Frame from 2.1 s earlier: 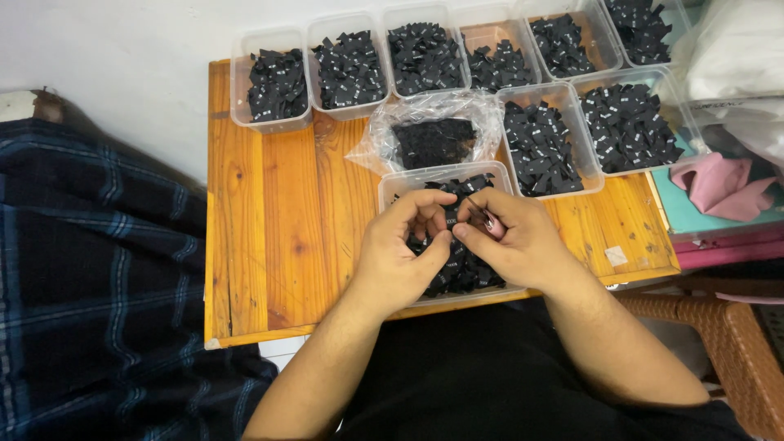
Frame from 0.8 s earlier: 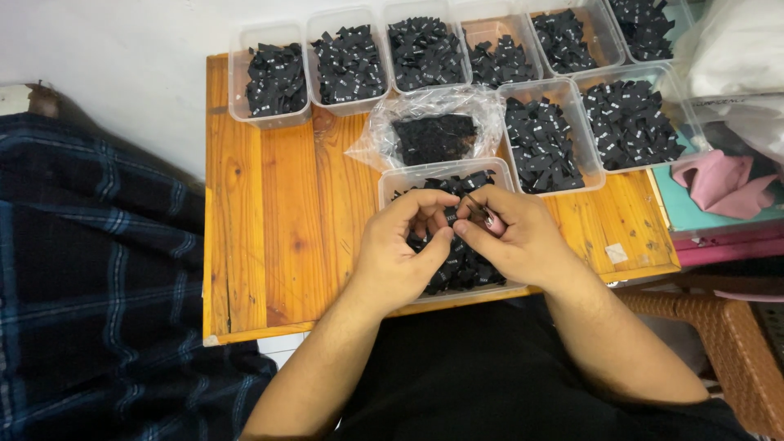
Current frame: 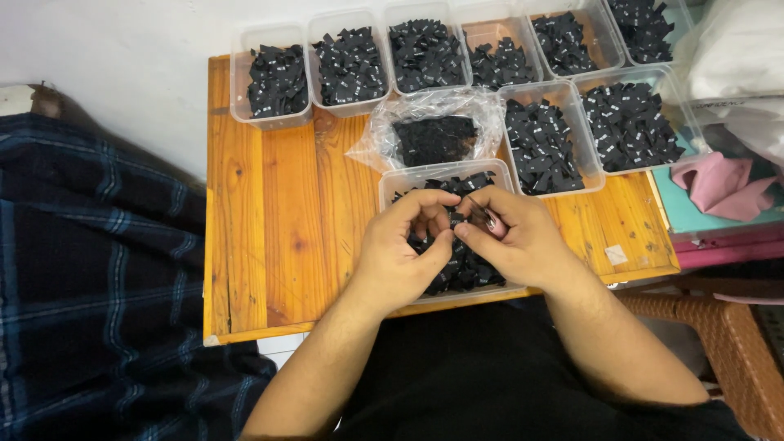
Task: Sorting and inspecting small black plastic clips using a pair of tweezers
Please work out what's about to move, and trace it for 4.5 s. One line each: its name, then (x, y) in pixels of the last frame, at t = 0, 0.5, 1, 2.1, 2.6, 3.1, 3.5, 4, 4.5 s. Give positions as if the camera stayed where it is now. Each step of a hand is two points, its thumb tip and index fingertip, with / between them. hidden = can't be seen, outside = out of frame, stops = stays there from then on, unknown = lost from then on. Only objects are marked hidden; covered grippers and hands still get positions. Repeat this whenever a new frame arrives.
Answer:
left hand: (449, 232)/(457, 202) (452, 237)/(460, 204) (452, 236)/(460, 205) (454, 227)/(458, 218) (442, 215)/(446, 208) (440, 210)/(443, 206) (453, 218)/(459, 206) (449, 219)/(455, 199) (402, 90)/(405, 78)
right hand: (463, 226)/(462, 219) (462, 229)/(464, 223) (467, 223)/(467, 219) (470, 222)/(468, 220) (476, 217)/(473, 211) (466, 212)/(456, 215) stops

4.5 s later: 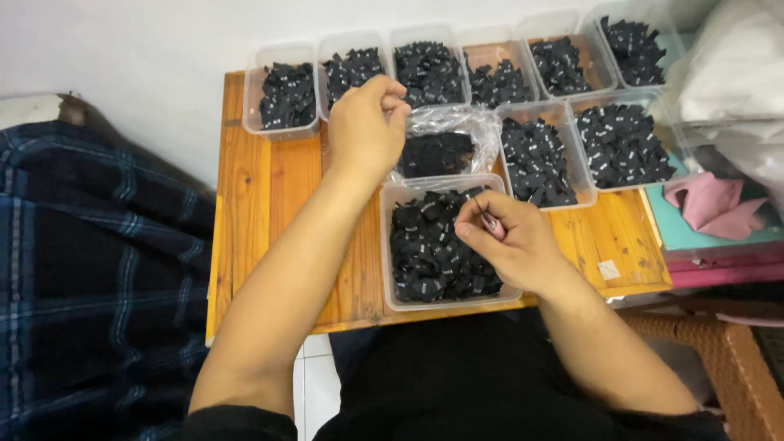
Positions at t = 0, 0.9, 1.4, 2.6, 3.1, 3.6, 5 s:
small black tag with white print: hidden hidden hidden (442, 218) (441, 209) (444, 200) hidden
left hand: (401, 107)/(404, 96) (411, 226)/(425, 208) (429, 224)/(436, 225) (437, 226)/(438, 225) (432, 223)/(435, 224) (418, 225)/(431, 193) (430, 140)/(438, 131)
right hand: (460, 227)/(463, 229) (463, 226)/(460, 223) (462, 226)/(459, 221) (455, 226)/(453, 215) (460, 223)/(456, 207) (464, 213)/(464, 195) (469, 216)/(462, 204)

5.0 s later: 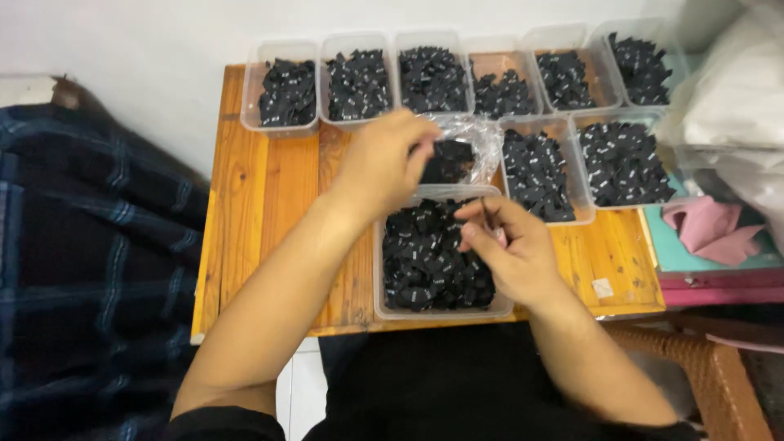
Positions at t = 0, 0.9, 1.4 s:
left hand: (430, 149)/(439, 141) (430, 240)/(428, 236) (432, 249)/(433, 246)

